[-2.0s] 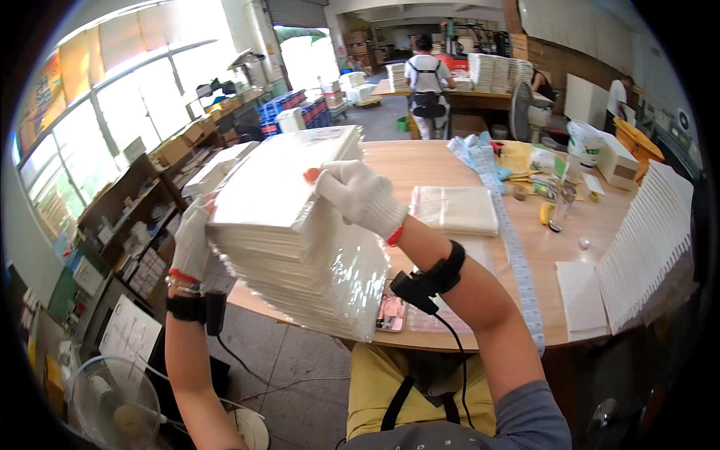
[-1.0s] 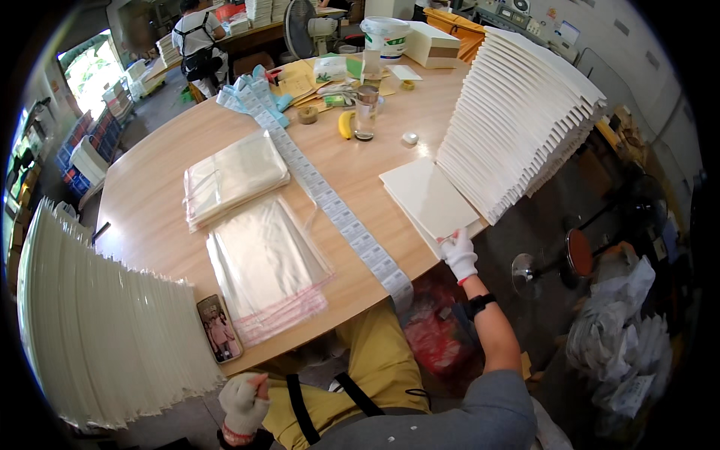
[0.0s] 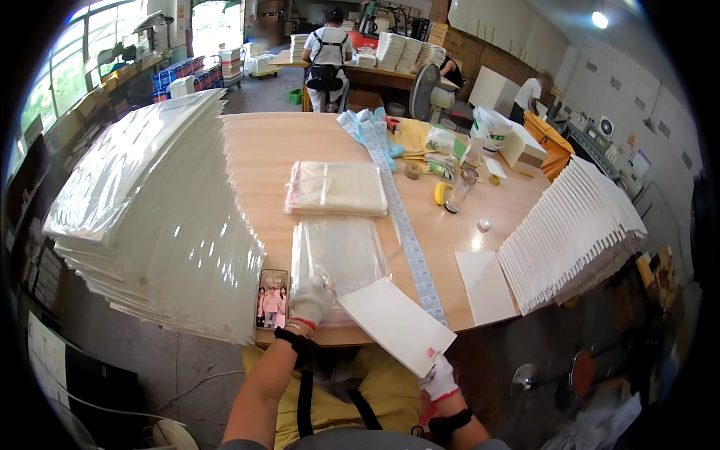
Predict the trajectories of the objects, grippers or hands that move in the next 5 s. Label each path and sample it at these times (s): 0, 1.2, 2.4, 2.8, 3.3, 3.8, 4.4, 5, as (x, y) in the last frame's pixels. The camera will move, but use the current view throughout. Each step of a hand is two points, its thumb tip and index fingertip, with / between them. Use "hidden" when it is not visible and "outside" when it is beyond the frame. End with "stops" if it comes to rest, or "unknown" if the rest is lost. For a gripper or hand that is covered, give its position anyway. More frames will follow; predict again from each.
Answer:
flat white folder: (397, 324) (369, 298) (365, 303) (368, 299) (360, 314) (367, 314) (364, 315) (364, 321)
clear self-seal plastic bag: (341, 261) (368, 304) (363, 311) (364, 306) (358, 314) (366, 315) (364, 315) (364, 321)
long strip of labels: (404, 231) (404, 231) (404, 231) (404, 231) (404, 231) (422, 265) (421, 248) (410, 234)
left hand: (329, 290)/(322, 288) (345, 364)/(347, 361) (319, 363)/(323, 367) (337, 357)/(338, 355) (323, 356)/(322, 363) (380, 351)/(380, 350) (421, 339)/(421, 343) (338, 367)/(338, 359)
right hand: (432, 349)/(428, 358) (389, 354)/(378, 357) (472, 373)/(472, 373) (403, 351)/(403, 347) (401, 348)/(407, 349) (441, 341)/(442, 343) (449, 319)/(446, 313) (382, 276)/(388, 273)

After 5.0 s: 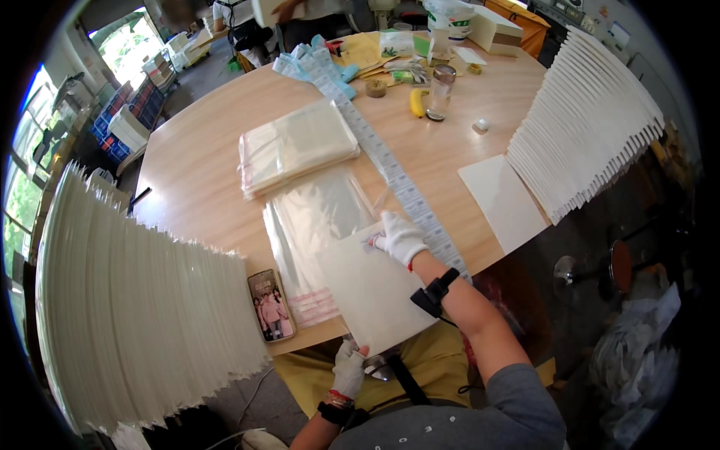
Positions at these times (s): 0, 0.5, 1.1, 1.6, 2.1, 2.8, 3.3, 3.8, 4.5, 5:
flat white folder: (377, 287) (338, 282) (55, 278) (51, 269) (51, 269) (51, 269) (51, 269) (51, 269) hidden hidden
flat white folder: (503, 202) hidden hidden (506, 203) (503, 211) (404, 300) (402, 283) (388, 292) (373, 265) (372, 269)
clear self-seal plastic bag: (377, 287) (338, 282) (55, 278) (51, 269) (51, 269) (51, 269) (51, 269) (51, 269) hidden hidden
clear self-seal plastic bag: (315, 231) (315, 231) (315, 231) (315, 231) (330, 235) (328, 233) (326, 235) (370, 259) (374, 272) (374, 276)
small printed label: (372, 242) (272, 238) (37, 221) hidden hidden hidden hidden hidden hidden hidden
left hand: (366, 348)/(364, 337) (320, 378)/(303, 355) (46, 354)/(44, 330) (217, 443)/(206, 437) (337, 289)/(335, 278) (322, 267)/(319, 259) (340, 277)/(345, 275) (381, 329)/(388, 324) (356, 343)/(367, 339) (348, 350)/(358, 354)
right hand: (380, 228)/(386, 222) (424, 302)/(412, 276) (37, 313)/(60, 318) (517, 232)/(518, 234) (528, 243)/(524, 244) (467, 305)/(456, 301) (451, 317)/(445, 312) (421, 333)/(418, 327) (370, 349)/(372, 345) (536, 274)/(534, 274)

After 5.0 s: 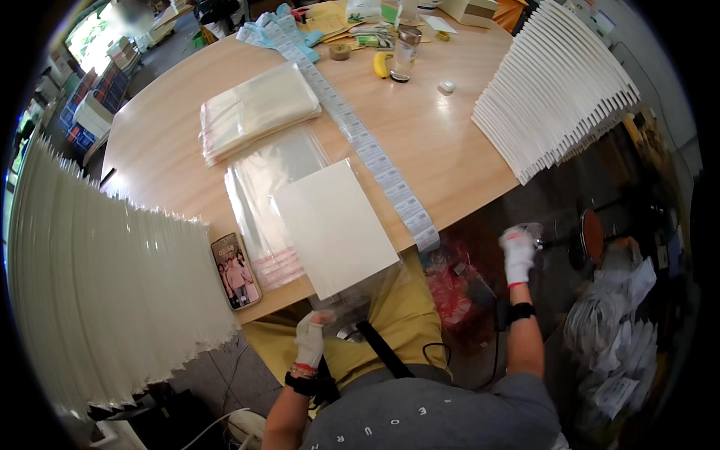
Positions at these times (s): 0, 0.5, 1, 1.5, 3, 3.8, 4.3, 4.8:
flat white folder: (335, 227) (337, 227) (335, 239) (338, 242) (339, 240) hidden hidden hidden
long strip of labels: (367, 146) (367, 146) (367, 146) (375, 156) (348, 125) stops
left hand: (316, 313)/(327, 317) (328, 307)/(325, 306) (306, 297)/(311, 310) (379, 258)/(383, 267) (326, 298)/(324, 287) unknown
right hand: (506, 233)/(503, 233) (403, 272)/(401, 269) (394, 259)/(402, 259) (431, 242)/(434, 239) (381, 213)/(388, 196) unknown

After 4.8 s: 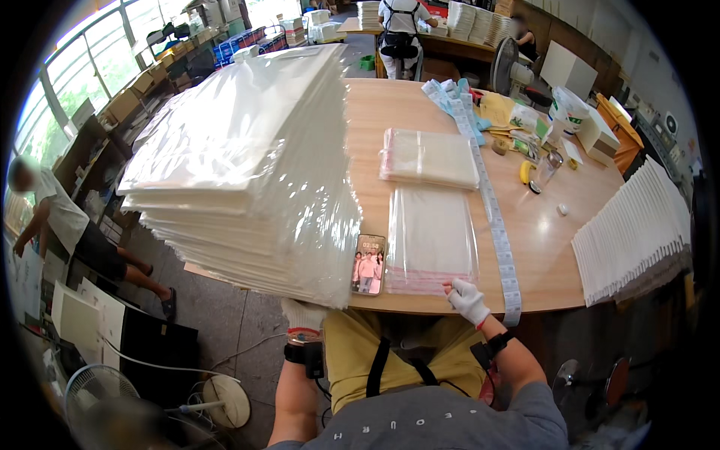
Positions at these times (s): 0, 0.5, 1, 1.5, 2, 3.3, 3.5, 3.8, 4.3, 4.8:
flat white folder: (225, 124) (230, 105) (259, 77) (296, 39) (311, 25) hidden hidden hidden hidden hidden
clear self-seal plastic bag: (225, 124) (230, 105) (259, 77) (296, 39) (311, 25) hidden hidden hidden hidden hidden
tall stack of wrapped folders: (264, 197) (256, 182) (279, 154) (298, 115) (312, 97) (327, 80) stops
tall stack of white folders: (632, 234) (632, 234) (632, 234) (632, 234) (632, 234) (632, 234) (632, 234) (623, 234) (626, 250) (620, 246)
left hand: (281, 280)/(303, 265) (283, 276)/(298, 265) (287, 241)/(299, 232) (306, 193)/(315, 187) (334, 159)/(335, 156) (497, 173)/(496, 174) (543, 238)/(542, 234) (554, 246)/(556, 229) (566, 247)/(564, 240) (553, 246)/(552, 237)
right hand: (449, 287)/(445, 288) (459, 299)/(458, 299) (458, 304)/(458, 304) (456, 309)/(457, 310) (459, 310)/(460, 307) (573, 320)/(569, 320) (600, 316)/(599, 311) (602, 304)/(608, 304) (594, 310)/(596, 310) (582, 312)/(585, 313)

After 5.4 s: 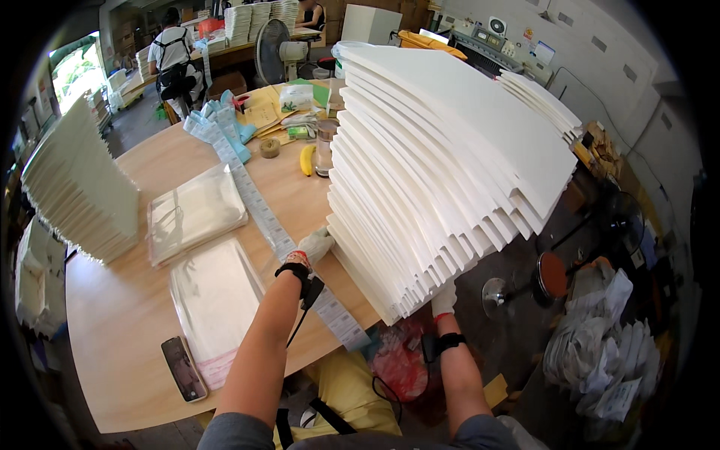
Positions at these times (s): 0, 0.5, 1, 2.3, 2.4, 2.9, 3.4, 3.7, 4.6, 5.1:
flat white folder: (467, 107) (465, 106) (453, 81) (305, 344) (303, 346) (297, 350) (307, 377) (299, 345) (288, 360) (244, 298)
clear self-seal plastic bag: (219, 306) (219, 306) (219, 306) (217, 306) (217, 304) (217, 303) (223, 305) (217, 304) (260, 323) (261, 331)
left hand: (330, 241)/(332, 230) (276, 306)/(287, 286) (221, 425)/(222, 409) (217, 336)/(211, 330) (221, 335)/(224, 341) (225, 345)/(220, 345) (215, 336)/(216, 339) (219, 341)/(223, 343) (310, 398)/(314, 388) (301, 409)/(299, 405)
right hand: (433, 278)/(440, 272) (551, 259)/(556, 251) (569, 191)/(568, 166) (356, 359)/(350, 353) (353, 362)/(348, 355) (344, 371)/(338, 365) (365, 374)/(353, 367) (355, 357)/(348, 351) (330, 393)/(326, 391) (310, 373)/(305, 375)

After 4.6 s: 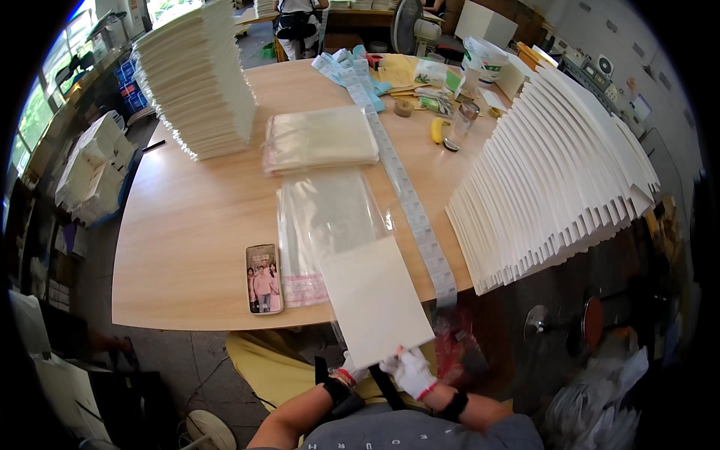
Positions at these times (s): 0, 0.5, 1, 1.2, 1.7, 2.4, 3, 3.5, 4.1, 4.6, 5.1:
flat white folder: (376, 299) (354, 228) (361, 238) (362, 242) (420, 361) (407, 366) (411, 353) (414, 343) (364, 258) (363, 262) (360, 268)
flat white folder: hidden (366, 280) (370, 285) (369, 289) (368, 263) (369, 265) (366, 261) (364, 259) (364, 261) (363, 265) (360, 270)
clear self-seal plastic bag: (354, 259) (365, 262) (374, 265) (371, 272) (372, 270) (374, 277) (370, 273) (367, 271) (364, 267) (364, 270) (366, 276)
left hand: (371, 346)/(377, 338) (367, 352)/(365, 348) (357, 291)/(354, 273) (362, 302)/(359, 291) (353, 327)/(354, 319) (337, 323)/(329, 320) (337, 322)/(328, 327) (352, 334)/(354, 338) (351, 337)/(353, 340) (346, 335)/(356, 334) (324, 338)/(337, 342)
right hand: (401, 344)/(397, 341) (391, 319)/(384, 319) (401, 305)/(388, 306) (394, 293)/(384, 298) (471, 364)/(462, 362) (456, 380)/(450, 378) (455, 376)/(454, 376) (449, 374)/(447, 373) (404, 309)/(400, 296) (378, 339)/(377, 337) (513, 305)/(511, 307)

